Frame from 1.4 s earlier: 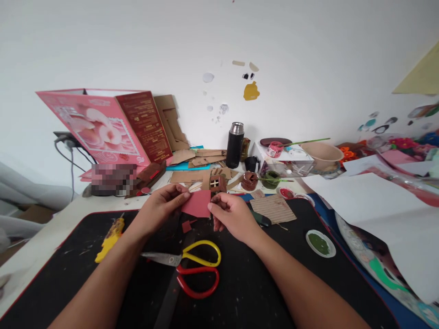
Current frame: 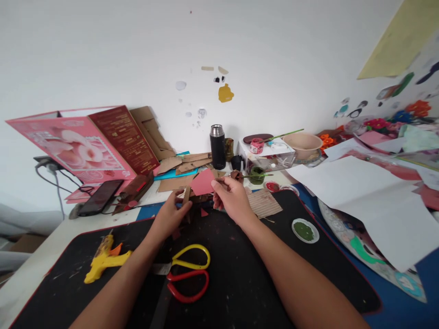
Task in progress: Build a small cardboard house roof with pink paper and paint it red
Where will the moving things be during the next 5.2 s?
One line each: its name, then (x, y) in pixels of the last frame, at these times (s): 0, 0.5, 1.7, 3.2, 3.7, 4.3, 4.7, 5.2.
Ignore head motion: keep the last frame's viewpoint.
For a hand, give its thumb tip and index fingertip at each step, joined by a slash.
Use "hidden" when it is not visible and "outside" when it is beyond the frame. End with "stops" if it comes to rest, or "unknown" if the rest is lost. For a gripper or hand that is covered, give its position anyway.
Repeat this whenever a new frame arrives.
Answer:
pink card piece with brown cardboard back: (203, 183) (200, 185) (199, 185) (195, 189) (190, 198) stops
small cardboard house: (190, 200) (186, 201) (166, 191) (158, 198) (178, 201) (183, 200) stops
left hand: (194, 201)/(186, 191) (188, 200)/(185, 192) (183, 202)/(181, 192) (178, 200)/(181, 203) (183, 208)/(187, 210) (186, 209)/(189, 211) (184, 209)/(189, 209) (184, 211)/(193, 206)
right hand: (211, 181)/(211, 187) (208, 183)/(209, 188) (207, 184)/(210, 189) (201, 188)/(205, 193) (199, 196)/(199, 197) (198, 195)/(198, 195) (200, 194)/(200, 193) (200, 194)/(202, 194)

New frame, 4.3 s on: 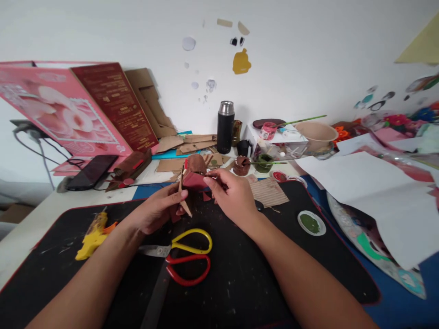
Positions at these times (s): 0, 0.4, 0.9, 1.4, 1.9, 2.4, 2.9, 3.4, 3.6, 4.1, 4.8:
left hand: (191, 191)/(193, 193) (189, 192)/(193, 192) (188, 194)/(197, 189) (189, 194)/(196, 191) (190, 194)/(201, 188) (189, 194)/(200, 190) (192, 194)/(200, 190) (192, 193)/(200, 187) stops

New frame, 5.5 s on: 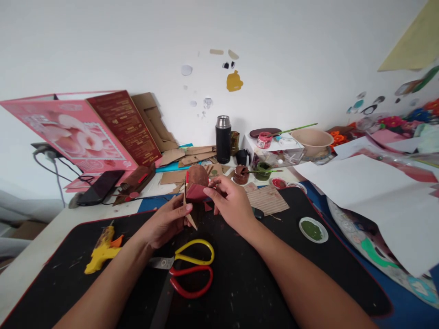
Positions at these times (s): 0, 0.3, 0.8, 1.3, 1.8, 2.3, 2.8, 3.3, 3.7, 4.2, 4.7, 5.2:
small cardboard house: (196, 193) (196, 194) (196, 193) (196, 194) (196, 193) (196, 193) (195, 192) (194, 191) (190, 191) (187, 195) (187, 198) (187, 200)
left hand: (194, 206)/(202, 195) (192, 207)/(201, 196) (192, 207)/(202, 196) (194, 207)/(202, 196) (192, 207)/(202, 197) (191, 205)/(200, 197) (193, 204)/(199, 196) (192, 204)/(199, 197) (191, 201)/(194, 197) (190, 204)/(191, 197) (191, 203)/(187, 188) (190, 202)/(183, 190)
right hand: (204, 188)/(209, 189) (204, 188)/(209, 190) (204, 186)/(209, 188) (204, 189)/(208, 189) (203, 188)/(209, 189) (209, 181)/(211, 186) (208, 181)/(210, 188) (206, 184)/(209, 187) (211, 179)/(215, 185) (211, 179)/(215, 183) (210, 180)/(213, 186) (207, 184)/(210, 190)

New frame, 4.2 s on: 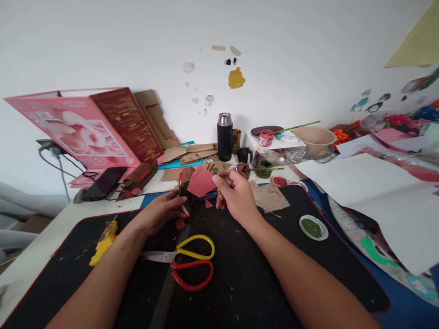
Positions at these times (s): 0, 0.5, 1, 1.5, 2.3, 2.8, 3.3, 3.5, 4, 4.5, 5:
pink card piece with brown cardboard back: (201, 182) (199, 183) (196, 189) (194, 191) (140, 175) (106, 169) (92, 169) (77, 169) (34, 173) (29, 175) (117, 202)
yellow hot glue gun: (105, 244) (105, 244) (105, 244) (105, 244) (105, 244) (105, 244) (107, 248) (106, 232) (98, 207) (94, 182) (126, 194)
left hand: (192, 200)/(192, 193) (192, 200)/(188, 185) (191, 199)/(185, 187) (172, 182)/(169, 178) (122, 164)/(140, 173) (83, 164)/(108, 166) (65, 164)/(96, 166) (45, 165)/(82, 166) outside/(23, 172) outside/(6, 180) (118, 186)/(127, 197)
right hand: (212, 175)/(216, 180) (211, 176)/(215, 183) (208, 180)/(211, 186) (205, 184)/(209, 188) (181, 213)/(184, 215) (114, 263)/(128, 237) (113, 255)/(122, 240) (113, 241)/(123, 230) (113, 215)/(121, 208) (109, 183)/(124, 188) (145, 193)/(156, 217)

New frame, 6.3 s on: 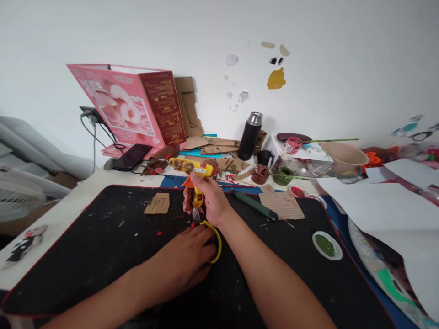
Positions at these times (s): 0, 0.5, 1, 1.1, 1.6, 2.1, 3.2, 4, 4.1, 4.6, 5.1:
small cardboard house: (210, 165) (210, 165) (210, 165) (210, 165) (210, 165) (210, 165) (182, 150) (190, 167) (188, 164) (182, 168) (183, 172)
yellow hot glue gun: (195, 171) (199, 169) (199, 169) (195, 170) (186, 176) (178, 180) (194, 173) (221, 179) (220, 179) (216, 186) (215, 188)
scissors with red and yellow handles: (204, 232) (195, 258) (125, 211) (129, 211) (137, 218) stops
left hand: (206, 265)/(212, 260) (183, 326)/outside (149, 225)/(147, 229) (151, 226)/(148, 230) (182, 183)/(182, 178) (203, 175)/(212, 157) (178, 139)/(171, 124) (193, 158)/(197, 138) (191, 158)/(197, 138) (188, 161)/(193, 137) (191, 168)/(195, 155)
right hand: (191, 171)/(188, 190) (194, 168)/(192, 187) (195, 167)/(191, 187) (193, 169)/(186, 189) (192, 173)/(182, 200) (188, 177)/(172, 196) (197, 167)/(178, 186) (208, 180)/(215, 199) (206, 182)/(212, 195) (204, 188)/(211, 195) (202, 191)/(210, 194)

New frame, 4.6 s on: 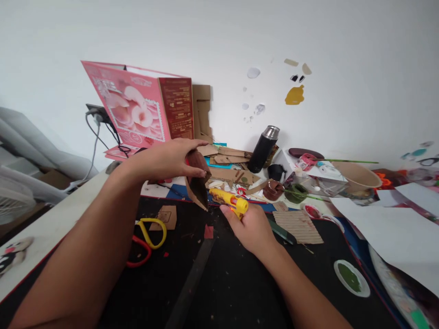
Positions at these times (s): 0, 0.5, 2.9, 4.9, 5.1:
small cardboard house: (198, 180) (198, 186) (236, 238) (247, 238) (229, 179)
yellow hot glue gun: (231, 201) (228, 204) (265, 180) (273, 181) (270, 183)
left hand: (206, 174)/(210, 147) (209, 183)/(213, 167) (229, 230)/(252, 192) (217, 207)/(232, 165) (215, 164)/(214, 149)
right hand: (222, 205)/(226, 211) (219, 208)/(224, 210) (273, 176)/(243, 187) (280, 174)/(253, 186) (273, 180)/(248, 192)

